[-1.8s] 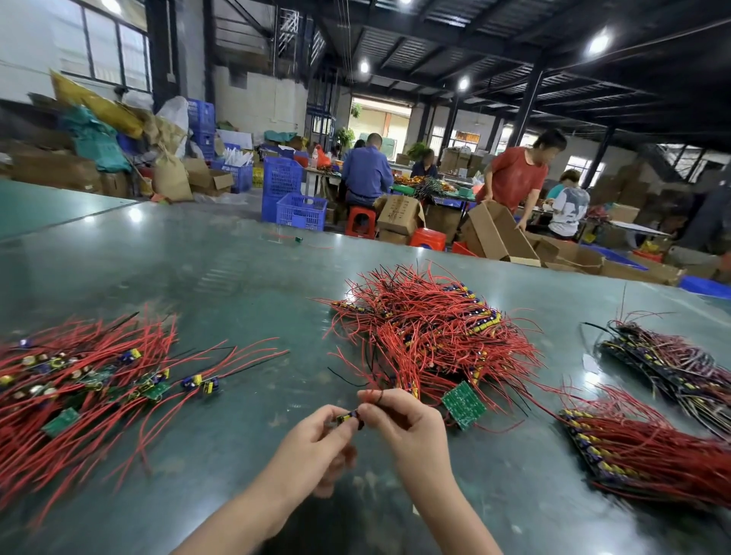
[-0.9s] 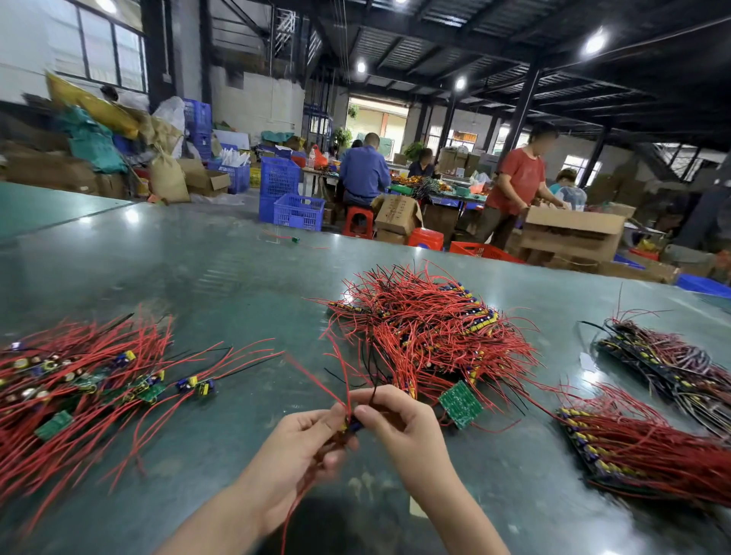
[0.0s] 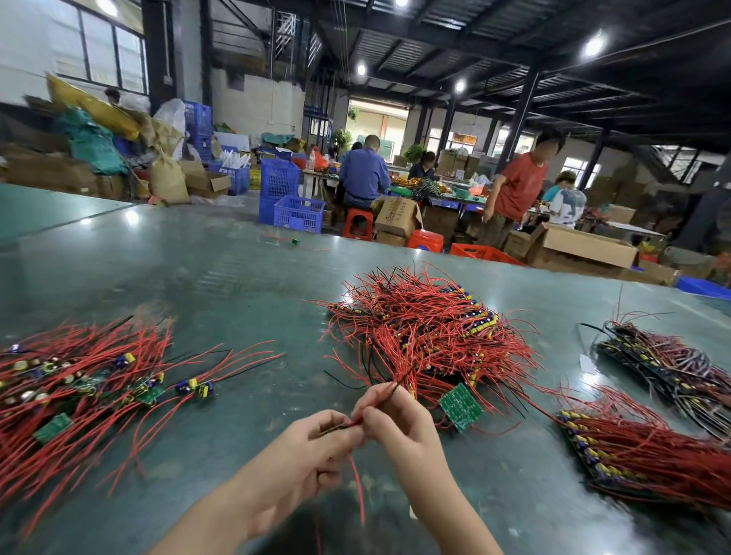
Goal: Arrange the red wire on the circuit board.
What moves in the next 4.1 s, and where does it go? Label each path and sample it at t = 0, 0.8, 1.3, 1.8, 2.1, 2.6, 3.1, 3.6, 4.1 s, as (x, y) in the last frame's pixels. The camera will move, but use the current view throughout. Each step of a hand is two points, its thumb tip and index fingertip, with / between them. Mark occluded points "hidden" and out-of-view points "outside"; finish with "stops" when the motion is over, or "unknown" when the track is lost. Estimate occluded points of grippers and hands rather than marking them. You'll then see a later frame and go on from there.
small circuit board with red and black wires: (356, 427) (348, 417) (361, 422) (360, 425) (358, 421) (365, 424) (383, 421) (399, 425) (409, 410)
left hand: (368, 445)/(361, 437) (356, 417)/(366, 452) (367, 431)/(374, 449) (346, 437)/(357, 452) (354, 428)/(347, 444) (355, 430)/(361, 456) (358, 435)/(360, 471) (350, 451)/(346, 480) (337, 434)/(341, 455)
right hand: (359, 415)/(359, 412) (361, 406)/(364, 408) (363, 404)/(362, 411) (363, 407)/(362, 400) (364, 405)/(364, 403) (392, 390)/(389, 388) (422, 381)/(422, 374) (439, 376)/(439, 378) (452, 373)/(455, 373)

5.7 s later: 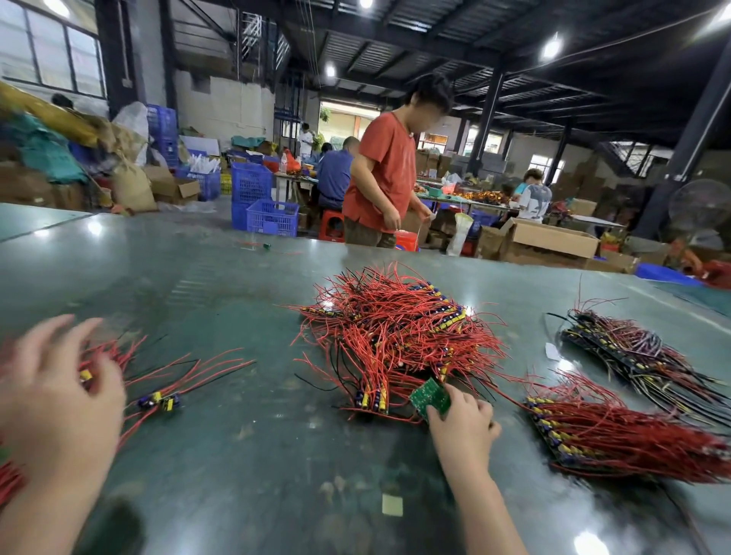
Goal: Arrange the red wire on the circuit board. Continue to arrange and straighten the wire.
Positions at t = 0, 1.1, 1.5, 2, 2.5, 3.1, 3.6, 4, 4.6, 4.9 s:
green circuit board panel with red wires: (431, 397) (403, 380) (356, 394) (314, 421) (312, 432) (312, 439) (310, 441) (318, 409) (307, 417) (309, 421)
left hand: (94, 354)/(91, 326) (311, 439)/(322, 427) (333, 444)/(333, 409) (305, 428)/(281, 397) (308, 444)/(302, 412) (309, 457)/(298, 435) (306, 457)/(297, 436) (309, 426)/(291, 402) (303, 426)/(302, 403) (307, 434)/(307, 412)
right hand: (430, 398)/(448, 376) (409, 369)/(417, 350) (365, 388)/(371, 358) (321, 428)/(312, 392) (321, 437)/(311, 410) (320, 447)/(308, 421) (317, 448)/(303, 423) (320, 424)/(325, 406) (315, 424)/(315, 398) (319, 429)/(314, 398)

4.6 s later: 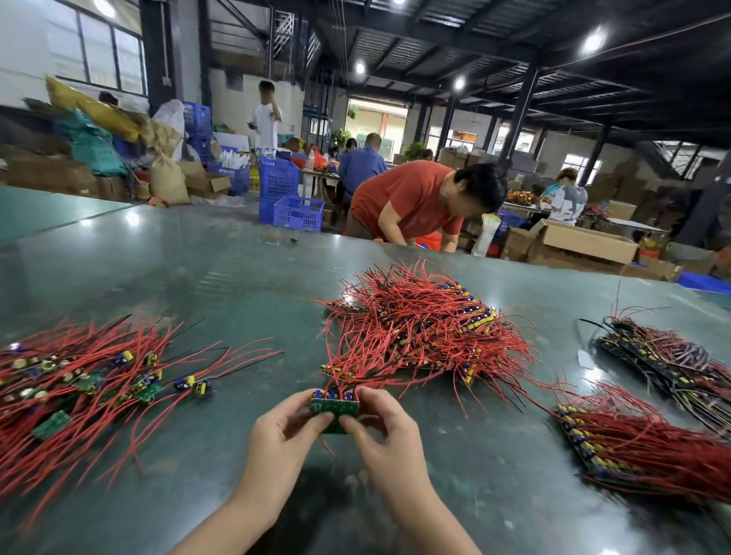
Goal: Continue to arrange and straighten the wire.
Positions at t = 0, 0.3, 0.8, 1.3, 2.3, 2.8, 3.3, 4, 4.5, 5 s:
green circuit board panel with red wires: (335, 410) (335, 414) (335, 415) (299, 306) (377, 359) stops
small circuit board with red and black wires: hidden hidden hidden (460, 368) (355, 405) (375, 389) (353, 409) (347, 414) (353, 430) (349, 424)
small circuit board with red and black wires: hidden hidden hidden hidden (337, 408) (326, 434) stops
left hand: (330, 418)/(330, 395) (333, 427)/(334, 404) (336, 428)/(339, 406) (303, 318)/(289, 297) (339, 421)/(343, 396) (296, 421)/(320, 385) (342, 406)/(364, 413) (346, 427)/(342, 415) (357, 437)/(368, 434) (355, 418)/(366, 423)
right hand: (341, 417)/(344, 391) (345, 423)/(341, 392) (343, 422)/(342, 402) (444, 367)/(453, 360) (346, 412)/(349, 399) (387, 386)/(374, 378) (366, 405)/(353, 403) (353, 413)/(345, 404) (359, 411)/(361, 406) (353, 409)/(360, 412)

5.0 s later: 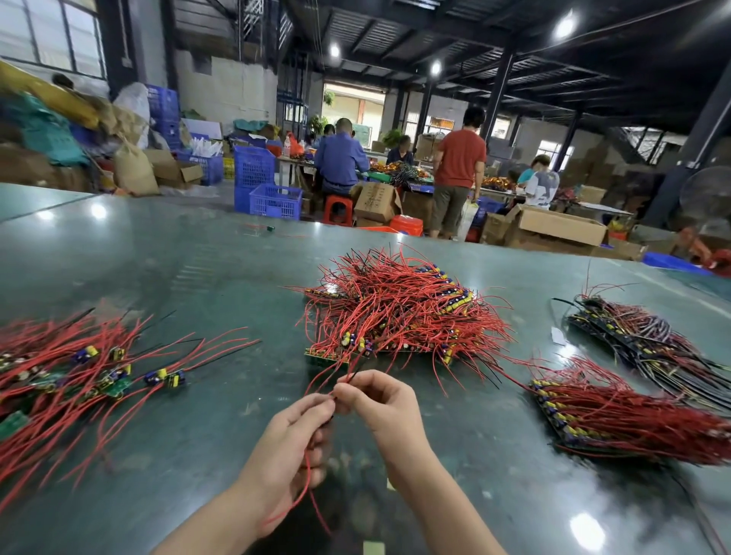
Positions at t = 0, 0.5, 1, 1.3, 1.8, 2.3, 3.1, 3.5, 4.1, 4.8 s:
small circuit board with red and black wires: (328, 407) (309, 411) (298, 415) (290, 413) (299, 417) (291, 382) (312, 388) (308, 381) (275, 379) (242, 361)
left hand: (333, 402)/(344, 406) (317, 400)/(317, 431) (327, 390)/(316, 428) (318, 391)/(314, 424) (328, 395)/(326, 432) (304, 388)/(314, 374) (312, 391)/(321, 384) (309, 389)/(317, 387) (284, 378)/(277, 387) (249, 357)/(241, 365)
right hand: (331, 393)/(337, 395) (350, 370)/(350, 381) (376, 359)/(373, 366) (395, 351)/(394, 358) (414, 343)/(408, 352) (307, 404)/(301, 424) (312, 407)/(303, 423) (310, 407)/(300, 412) (296, 414)/(289, 435) (307, 417)/(298, 442)

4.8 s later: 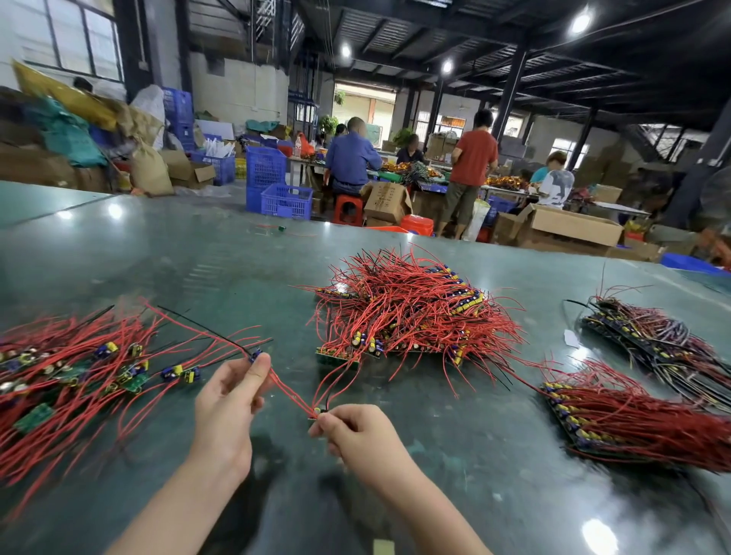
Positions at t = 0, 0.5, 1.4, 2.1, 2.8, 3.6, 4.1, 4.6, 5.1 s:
small circuit board with red and black wires: (257, 358) (241, 355) (261, 370) (170, 363) (154, 382) stops
small circuit board with red and black wires: (320, 412) (320, 412) (320, 412) (320, 412) (312, 407) (324, 398) (335, 402) (335, 412) (330, 418)
left hand: (263, 354)/(255, 362) (246, 348)/(237, 359) (261, 356)/(255, 361) (180, 358)/(164, 346) (310, 414)/(317, 400) (330, 409)/(334, 394) (336, 421)/(327, 415) (336, 419)/(351, 413) (331, 420)/(353, 414)
right hand: (319, 414)/(310, 439) (306, 424)/(296, 439) (314, 451)/(295, 467) (332, 407)/(324, 383) (336, 408)/(320, 403) (329, 393)/(328, 386) (346, 386)/(341, 385) (337, 394)/(332, 396) (336, 394)/(331, 389)

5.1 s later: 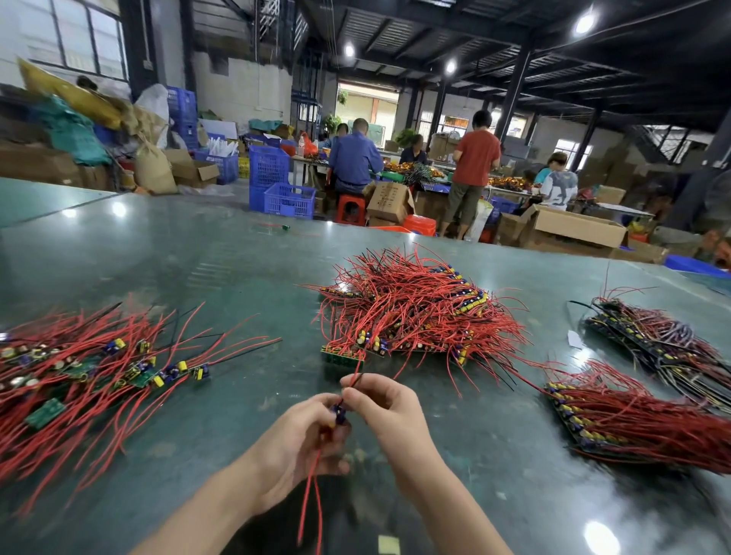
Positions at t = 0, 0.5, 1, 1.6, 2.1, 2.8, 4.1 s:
small circuit board with red and black wires: (338, 414) (337, 420) (339, 414) (339, 412) (339, 412) (337, 419) (313, 426)
left hand: (337, 417)/(358, 411) (342, 400)/(344, 433) (331, 414)/(362, 409) (347, 396)/(363, 408) (343, 406)/(362, 411) (367, 405)/(374, 417) (309, 378)/(317, 366)
right hand: (342, 392)/(337, 387) (351, 384)/(348, 379) (349, 389)/(345, 386) (357, 374)/(356, 376) (357, 378)/(356, 382) (385, 366)/(382, 376) (319, 398)/(310, 417)

